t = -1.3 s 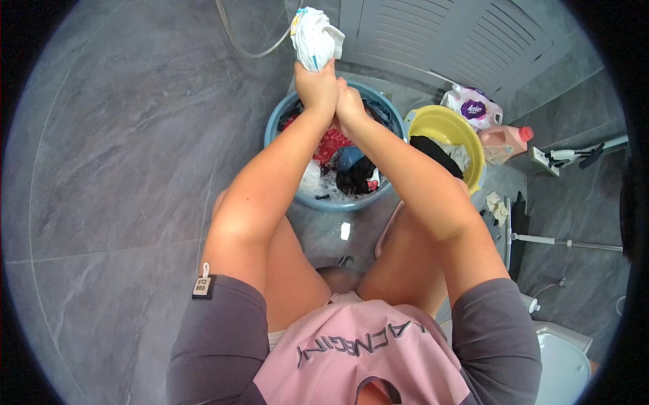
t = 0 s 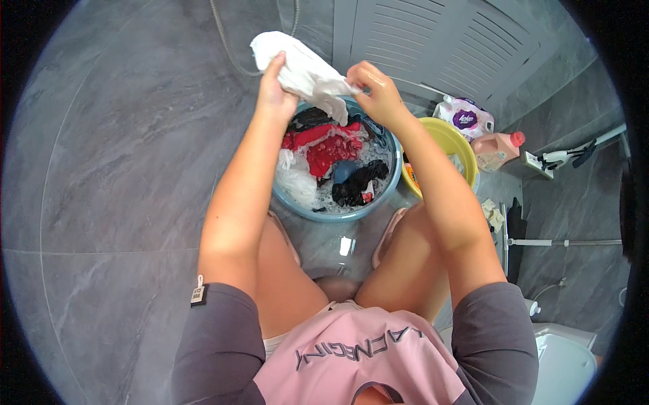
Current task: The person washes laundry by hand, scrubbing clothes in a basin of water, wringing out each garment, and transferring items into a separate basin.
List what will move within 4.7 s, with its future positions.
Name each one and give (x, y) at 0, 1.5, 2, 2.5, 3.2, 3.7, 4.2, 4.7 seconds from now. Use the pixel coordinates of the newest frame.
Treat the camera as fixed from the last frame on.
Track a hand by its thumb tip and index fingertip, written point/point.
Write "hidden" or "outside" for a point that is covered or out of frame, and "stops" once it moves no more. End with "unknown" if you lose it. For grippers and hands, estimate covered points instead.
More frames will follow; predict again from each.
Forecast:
white printed garment: (304, 73) (346, 115) (332, 133) (339, 163) (323, 168) (313, 188) (304, 113) (340, 95)
left hand: (281, 53)/(292, 47) (359, 132)/(351, 128) (342, 109)/(342, 111) (326, 128)/(372, 157) (354, 148)/(351, 146) (337, 174)/(337, 162) (310, 92)/(310, 95) (342, 106)/(332, 89)
right hand: (354, 89)/(351, 82) (351, 72)/(353, 67) (364, 57)/(341, 55) (378, 89)/(338, 59) (336, 81)/(334, 94) (324, 117)/(323, 131) (313, 138)/(305, 107) (295, 148)/(294, 132)

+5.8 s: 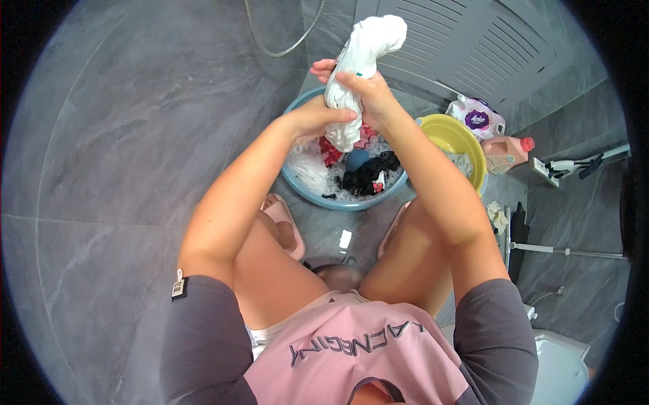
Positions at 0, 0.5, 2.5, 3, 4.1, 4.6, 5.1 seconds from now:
white printed garment: (353, 73) (344, 78) (366, 85) (399, 95) (440, 169) (438, 168) (436, 166)
red shorts with dark trim: (332, 149) (332, 149) (332, 149) (332, 149) (332, 149) (354, 111) (339, 116)
left hand: (356, 114)/(360, 98) (372, 141)/(368, 141) (364, 116)/(364, 106) (375, 121)/(373, 99) (405, 159)/(413, 149) (313, 132)/(308, 127) (305, 149)/(314, 151)
right hand: (339, 72)/(331, 60) (329, 106)/(334, 87) (328, 142)/(333, 142) (423, 73)/(418, 76) (447, 169)/(451, 169) (363, 133)/(359, 125) (362, 147)/(367, 135)

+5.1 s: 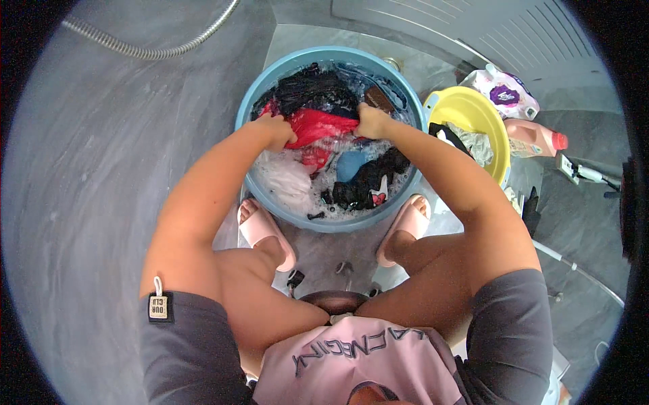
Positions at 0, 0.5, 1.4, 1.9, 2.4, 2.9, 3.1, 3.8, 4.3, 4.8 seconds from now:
red shorts with dark trim: (316, 132) (332, 177) (349, 179) (324, 144) (320, 128) (327, 148) (334, 174) (360, 183) (327, 125) (329, 122)
left hand: (278, 145)/(291, 143) (326, 137)/(333, 83) (291, 94)/(291, 68) (301, 171)/(304, 166) (306, 158)/(308, 151) (278, 152)/(293, 150) (272, 124)/(287, 115) (260, 86)/(285, 68) (297, 152)/(311, 138) (297, 145)/(300, 137)
right hand: (356, 133)/(362, 113) (346, 115)/(336, 97) (411, 104)/(416, 72) (373, 152)/(371, 149) (340, 142)/(342, 141) (384, 154)/(378, 145) (398, 117)/(400, 109) (422, 65)/(404, 48) (364, 142)/(354, 130) (352, 140)/(358, 127)

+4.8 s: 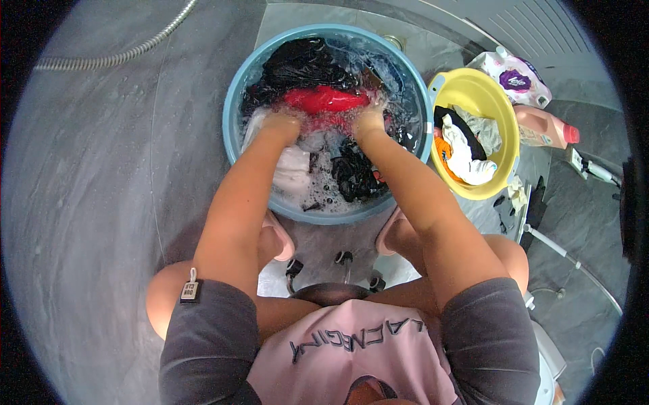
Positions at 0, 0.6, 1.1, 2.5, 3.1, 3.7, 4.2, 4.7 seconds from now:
red shorts with dark trim: (326, 104) (331, 107) (352, 178) (350, 119) (286, 115) (266, 166) (315, 200) (322, 180)
left hand: (294, 129)/(298, 120) (258, 85)/(271, 68) (369, 175)/(429, 68) (402, 113)/(418, 17) (154, 118)/(138, 20) (243, 116)/(235, 28) (340, 108)/(331, 78) (344, 153)/outside
right hand: (352, 123)/(358, 109) (401, 68)/(388, 50) (366, 97)/(363, 51) (319, 150)/(356, 40) (320, 123)/(318, 63) (279, 232)/(266, 76) (269, 174)/(277, 122) (291, 165)/(285, 117)

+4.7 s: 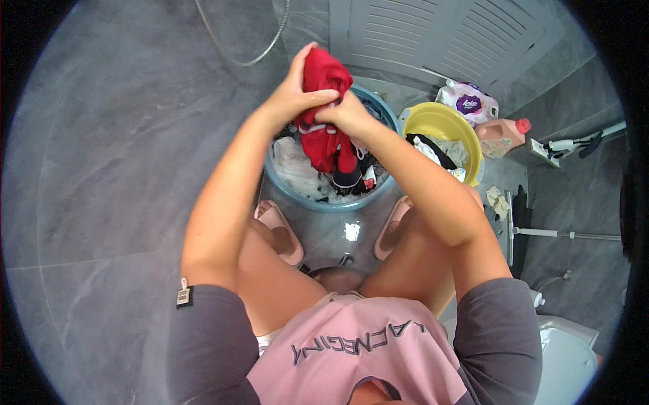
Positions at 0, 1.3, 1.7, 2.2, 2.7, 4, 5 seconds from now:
red shorts with dark trim: (327, 122) (243, 81) (258, 104) (263, 102) (211, 109) (261, 107) (473, 110)
left hand: (333, 94)/(319, 48) (307, 89)/(312, 81) (326, 98)/(325, 101) (337, 99)/(334, 104) (294, 77)/(303, 85) (325, 96)/(325, 111) (453, 105)/(444, 86)
right hand: (313, 113)/(311, 98) (308, 128)/(310, 80) (292, 144)/(286, 126) (302, 144)/(299, 120) (324, 75)/(280, 85) (327, 104)/(311, 105) (473, 110)/(450, 119)

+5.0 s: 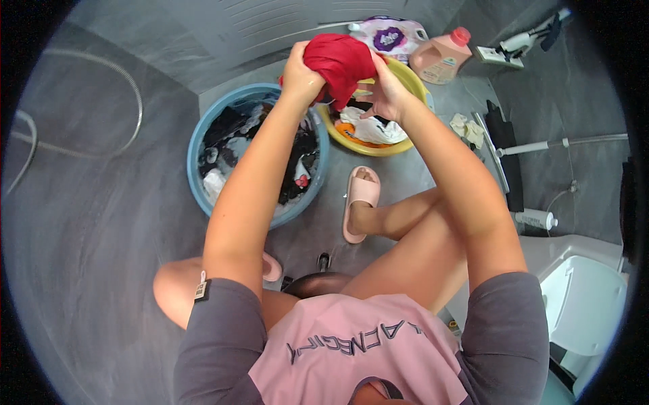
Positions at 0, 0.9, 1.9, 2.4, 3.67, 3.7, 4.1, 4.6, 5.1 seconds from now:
red shorts with dark trim: (338, 65) (371, 115) (264, 179) stops
black garment with red and white patch: (298, 164) (298, 164) (265, 153) (233, 141) (251, 172) (254, 170) (241, 160) (253, 138) (235, 158)
left hand: (337, 61)/(319, 44) (354, 146)/(361, 117) (229, 134)/(235, 140) (200, 170)/(192, 138) (231, 174)/(232, 170) (233, 174)/(235, 171) (244, 181)/(234, 163) (225, 169)/(224, 154) (208, 144)/(208, 146)
right hand: (371, 51)/(357, 71) (380, 118)/(382, 108) (258, 157)/(260, 138) (213, 109)/(212, 104) (273, 194)/(276, 183) (272, 192)/(276, 184) (215, 143)/(219, 154) (233, 97)/(232, 109) (219, 156)/(222, 134)

